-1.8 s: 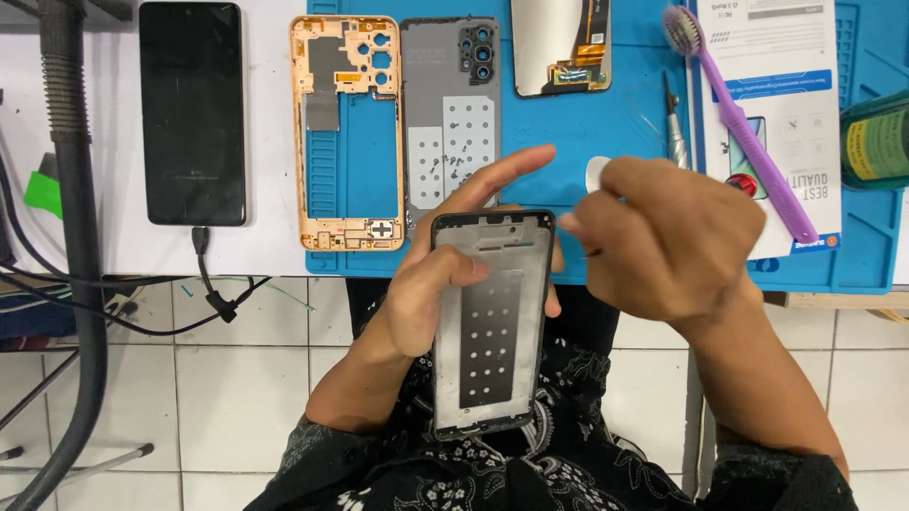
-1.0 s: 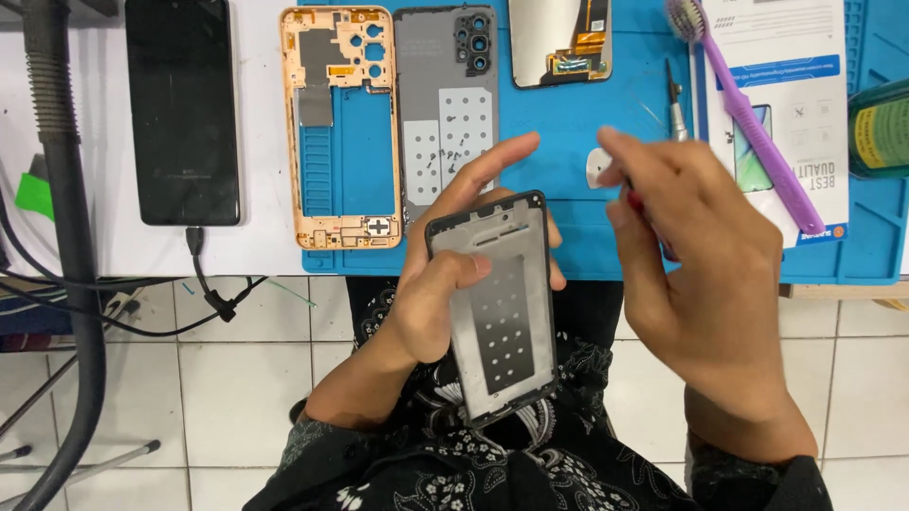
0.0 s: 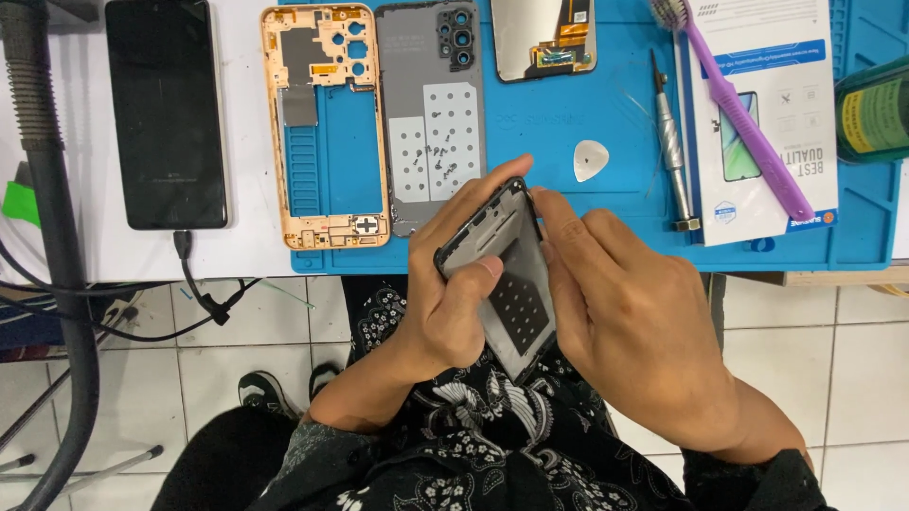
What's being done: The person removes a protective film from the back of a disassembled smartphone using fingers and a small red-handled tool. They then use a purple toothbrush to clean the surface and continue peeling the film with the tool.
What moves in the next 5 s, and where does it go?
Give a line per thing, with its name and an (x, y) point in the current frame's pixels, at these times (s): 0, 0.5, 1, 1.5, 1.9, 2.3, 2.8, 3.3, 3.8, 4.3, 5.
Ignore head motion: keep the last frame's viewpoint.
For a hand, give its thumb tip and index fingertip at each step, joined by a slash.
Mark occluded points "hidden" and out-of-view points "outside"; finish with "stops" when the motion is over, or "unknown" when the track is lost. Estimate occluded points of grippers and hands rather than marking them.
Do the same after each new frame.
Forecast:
smartphone chassis with silver plate and black rim: (508, 284) (508, 285) (503, 292) (493, 311) (490, 312) (486, 320) (476, 324) (478, 321) (483, 320) (481, 328) (477, 328)
small red-handled screwdriver: hidden hidden hidden hidden hidden (568, 191) (575, 189) (584, 224) (557, 220) (533, 217) (528, 216)
left hand: (491, 261)/(520, 162) (486, 268)/(521, 172) (487, 272)/(531, 167) (479, 262)/(540, 178) (479, 259)/(539, 175) (471, 263)/(545, 188) (472, 258)/(530, 136) (450, 225)/(545, 204) (457, 218)/(546, 215) (489, 269)/(554, 239) (488, 270)/(542, 259)
right hand: (551, 252)/(538, 197) (552, 231)/(532, 190) (588, 239)/(539, 198) (634, 217)/(571, 189) (627, 209)/(566, 182) (590, 213)/(584, 197) (494, 210)/(547, 238) (595, 241)/(564, 189) (603, 258)/(554, 195) (601, 241)/(556, 206) (604, 233)/(555, 205)

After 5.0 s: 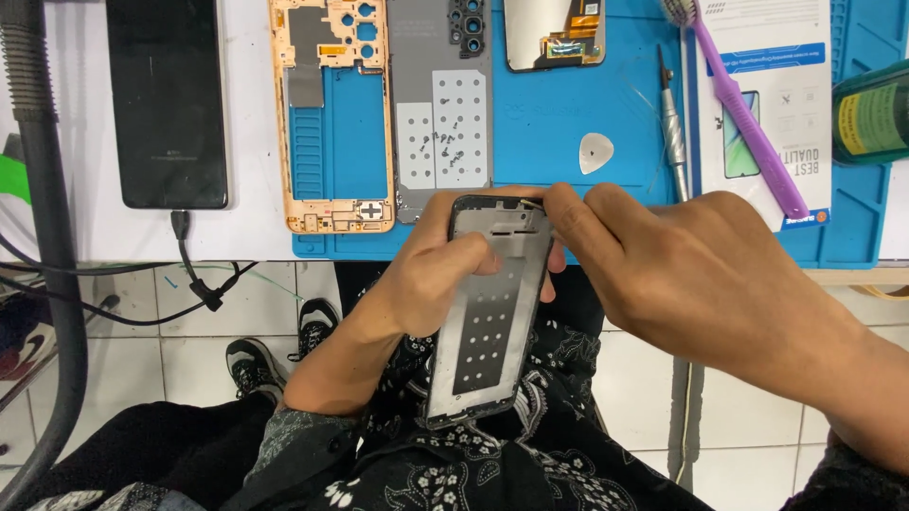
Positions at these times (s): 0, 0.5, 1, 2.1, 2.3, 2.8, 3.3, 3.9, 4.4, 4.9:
small red-handled screwdriver: (537, 206) (533, 203) (534, 208) (504, 210) (524, 205) (500, 211) (498, 210) (489, 207) (550, 200) (586, 155)
left hand: (499, 256)/(553, 247) (500, 255)/(549, 250) (507, 249)/(559, 254) (503, 255)/(484, 266) (498, 239)/(558, 227) (499, 244)/(491, 258) (499, 242)/(484, 263) (494, 250)/(504, 275) (492, 271)/(566, 239) (486, 255)/(475, 275)
right hand: (611, 225)/(564, 195) (600, 223)/(568, 213) (579, 246)/(576, 222) (506, 236)/(564, 242) (561, 243)/(557, 197) (490, 237)/(567, 249) (495, 235)/(571, 247) (492, 224)/(558, 224) (515, 200)/(489, 168) (492, 173)/(478, 192)

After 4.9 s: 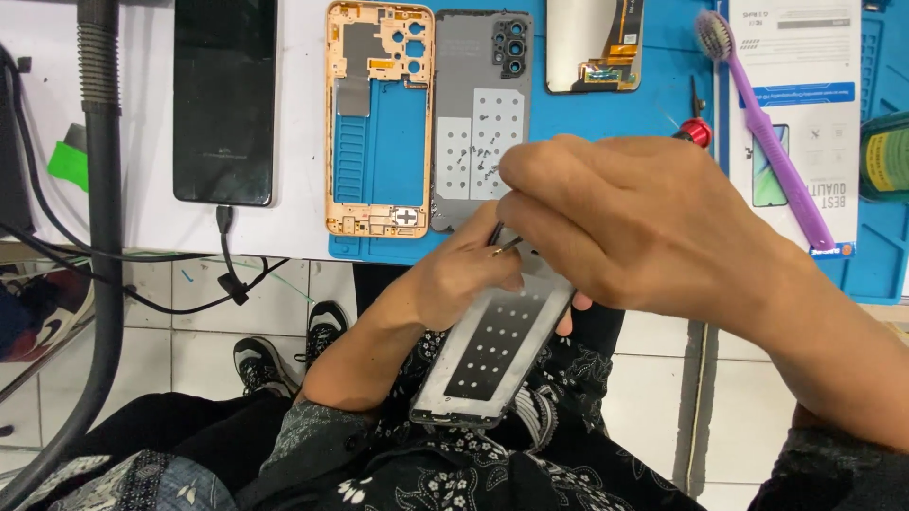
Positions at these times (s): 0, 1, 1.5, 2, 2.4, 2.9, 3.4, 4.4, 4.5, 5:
smartphone chassis with silver plate and black rim: (496, 324) (515, 316) stops
small red-handled screwdriver: (625, 173) (609, 186) (602, 192) (746, 216) (645, 242) (606, 233) (569, 224) (651, 261) (648, 260) (634, 257)
left hand: (514, 265)/(501, 284) (525, 273)/(607, 237) (517, 272)/(498, 286) (529, 277)/(609, 236) (531, 272)/(604, 231) (521, 271)/(587, 216) (525, 272)/(586, 241) (507, 259)/(518, 242) (516, 256)/(576, 210) (517, 262)/(578, 209)
right hand: (532, 185)/(518, 202) (666, 182)/(746, 238) (512, 213)/(548, 209) (706, 213)/(661, 160) (645, 275)/(629, 204) (658, 262)/(591, 212) (631, 253)/(588, 210) (637, 257)/(601, 211) (636, 256)/(597, 210) (625, 257)/(581, 205)

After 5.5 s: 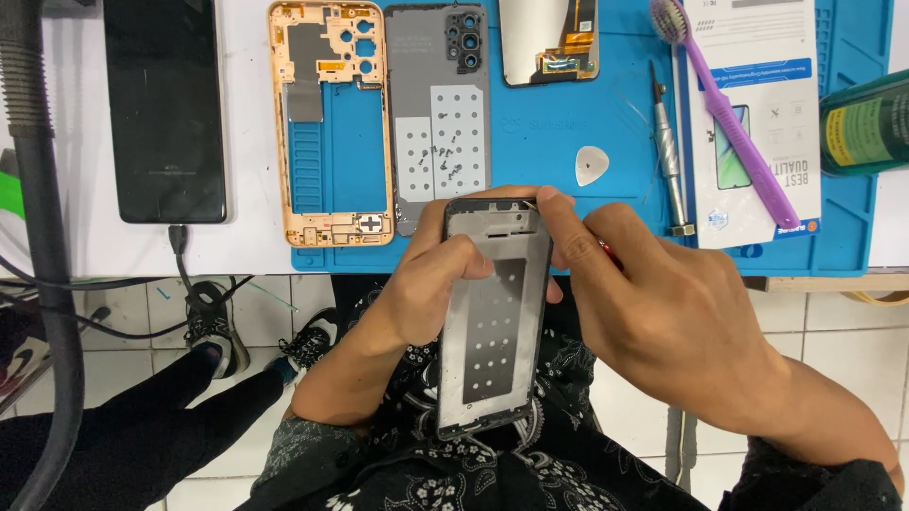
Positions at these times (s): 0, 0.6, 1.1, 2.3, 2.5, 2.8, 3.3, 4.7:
small red-handled screwdriver: (604, 248) (515, 213) (555, 228) (551, 213) (549, 219) (547, 218) (543, 217) (524, 219)
left hand: (490, 257)/(547, 202) (485, 248)/(537, 221) (484, 255)/(479, 283) (504, 273)/(573, 211) (501, 277)/(565, 211) (500, 276)/(570, 217) (497, 270)/(572, 220) (491, 271)/(552, 261)
right hand: (592, 242)/(547, 201) (582, 235)/(541, 192) (558, 243)/(543, 194) (620, 250)/(570, 202) (619, 246)/(571, 204) (636, 254)/(575, 206) (603, 242)/(561, 209) (533, 241)/(578, 244)

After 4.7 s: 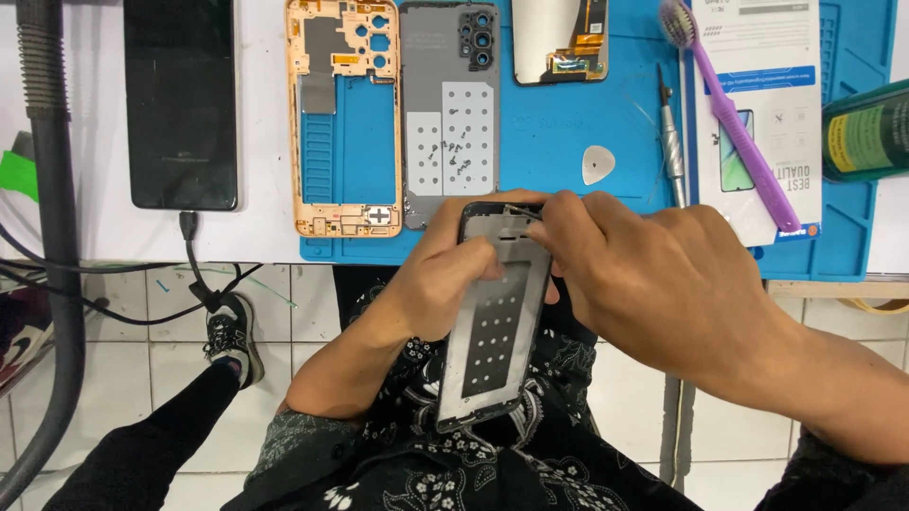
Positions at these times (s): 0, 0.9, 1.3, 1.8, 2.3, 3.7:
small red-handled screwdriver: (531, 214) (528, 212) (533, 209) (533, 207) hidden (701, 165)
left hand: (500, 264)/(560, 255) (500, 264)/(563, 253) (495, 252)/(558, 233) (502, 257)/(559, 248) (495, 261)/(575, 213) (494, 265)/(578, 215)
right hand: (540, 237)/(584, 241) (531, 235)/(580, 241) (540, 238)/(571, 218) (549, 231)/(576, 226) (615, 173)/(603, 158) (625, 161)/(623, 140)

